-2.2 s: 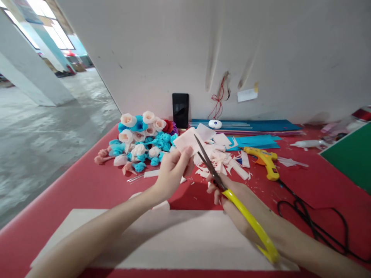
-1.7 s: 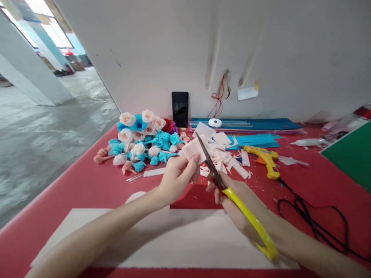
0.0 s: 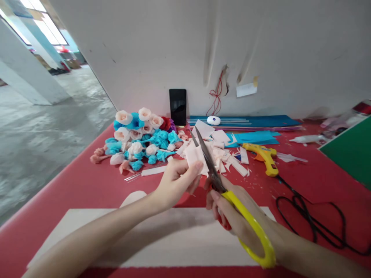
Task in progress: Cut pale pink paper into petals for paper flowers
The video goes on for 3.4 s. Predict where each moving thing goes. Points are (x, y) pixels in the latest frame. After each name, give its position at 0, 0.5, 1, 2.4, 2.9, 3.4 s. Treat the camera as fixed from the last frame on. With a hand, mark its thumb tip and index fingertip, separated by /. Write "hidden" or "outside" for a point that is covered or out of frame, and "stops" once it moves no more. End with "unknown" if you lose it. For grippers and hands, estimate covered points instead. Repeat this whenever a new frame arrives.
scissors with yellow and red handles: (221, 189) (226, 168) (226, 193) (227, 190) (231, 186) (231, 185)
folded pale pink paper piece: (195, 158) (197, 158) (190, 153) (199, 159) (201, 153) (198, 149)
left hand: (201, 161)/(190, 192) (202, 162)/(191, 191) (196, 156)/(184, 186) (204, 165)/(188, 194) (198, 157)/(189, 183) (193, 153)/(182, 178)
right hand: (211, 192)/(211, 204) (215, 175)/(214, 194) (218, 200)/(212, 202) (214, 191)/(213, 204) (219, 185)/(214, 195) (217, 182)/(216, 199)

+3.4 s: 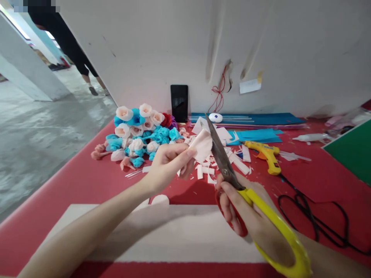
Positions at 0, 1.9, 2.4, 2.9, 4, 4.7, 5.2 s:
scissors with yellow and red handles: (234, 183) (252, 153) (240, 172) hidden (227, 189) (225, 187) (228, 186)
folded pale pink paper piece: (201, 146) (213, 170) (216, 182) (216, 179) (195, 159) (199, 159) (200, 156)
left hand: (196, 149)/(184, 175) (212, 172)/(204, 181) (219, 193)/(209, 201) (220, 187)/(201, 202) (206, 164)/(189, 187) (210, 165)/(200, 194) (208, 161)/(193, 188)
right hand: (220, 179)/(219, 196) (230, 165)/(225, 164) (221, 179)/(220, 181) unknown

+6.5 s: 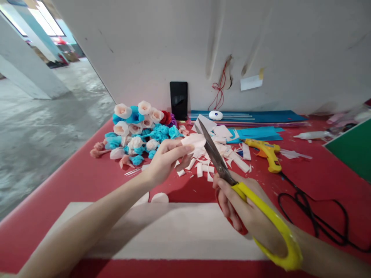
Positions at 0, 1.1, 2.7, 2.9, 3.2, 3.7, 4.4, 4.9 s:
scissors with yellow and red handles: (229, 179) (245, 168) hidden (229, 191) (227, 193) (227, 194) (232, 187) (241, 173)
folded pale pink paper piece: (194, 143) (215, 180) (188, 165) (183, 158) (186, 161) (190, 164) (192, 165) (211, 185)
left hand: (193, 146)/(178, 167) (213, 167)/(214, 212) (199, 166)/(189, 190) (196, 161)/(190, 188) (199, 164)/(186, 193) (205, 169)/(196, 197) (204, 168)/(198, 194) (219, 193)/(210, 208)
right hand: (217, 180)/(221, 203) (224, 177)/(225, 178) unknown

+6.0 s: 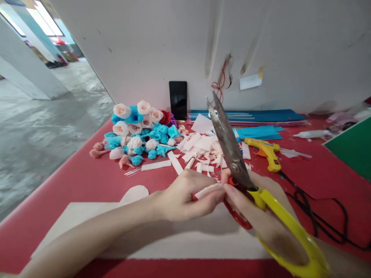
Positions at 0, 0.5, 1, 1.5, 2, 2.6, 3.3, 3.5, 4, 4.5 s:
scissors with yellow and red handles: (244, 181) (235, 189) (228, 197) stops
folded pale pink paper piece: (209, 190) (188, 170) (187, 168) (187, 168) (184, 164) (187, 167) (185, 164) (186, 165) stops
left hand: (222, 195)/(204, 207) (199, 163)/(190, 192) (202, 164)/(189, 193) (203, 165)/(185, 193) (201, 161)/(185, 190) (202, 166)/(184, 192) (198, 163)/(187, 188) (199, 166)/(185, 191) (203, 164)/(191, 193) (204, 166)/(192, 194)

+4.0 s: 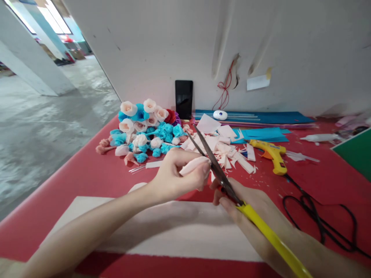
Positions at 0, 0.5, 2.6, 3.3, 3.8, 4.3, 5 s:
scissors with yellow and red handles: (234, 197) (234, 196) (296, 160) (266, 155) (243, 171) (268, 156) (265, 156)
folded pale pink paper piece: (195, 165) (195, 165) (230, 179) (234, 176) (227, 190) (226, 173) (223, 169)
left hand: (212, 163)/(199, 192) (212, 165)/(199, 193) (226, 176)/(223, 193) (221, 163)/(219, 185) (226, 198)/(219, 212) (229, 182)/(223, 199) (227, 175)/(214, 194)
right hand: (222, 198)/(218, 204) (223, 194)/(218, 200) (244, 173)/(247, 167) (235, 175)/(234, 171) (221, 191)/(223, 174) (232, 173)/(240, 168) (229, 168)/(240, 178)

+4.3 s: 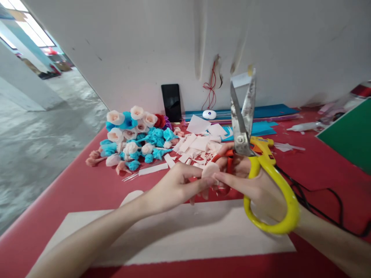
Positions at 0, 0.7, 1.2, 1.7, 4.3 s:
scissors with yellow and red handles: (245, 151) (242, 152) (218, 171) (216, 175) hidden
folded pale pink paper piece: (210, 172) (207, 168) (175, 135) stops
left hand: (215, 181)/(211, 198) (212, 173)/(202, 194) (179, 136)/(177, 146) stops
right hand: (215, 171)/(222, 166) (211, 167)/(222, 176) (217, 178)/(207, 203) (219, 184)/(200, 189) unknown

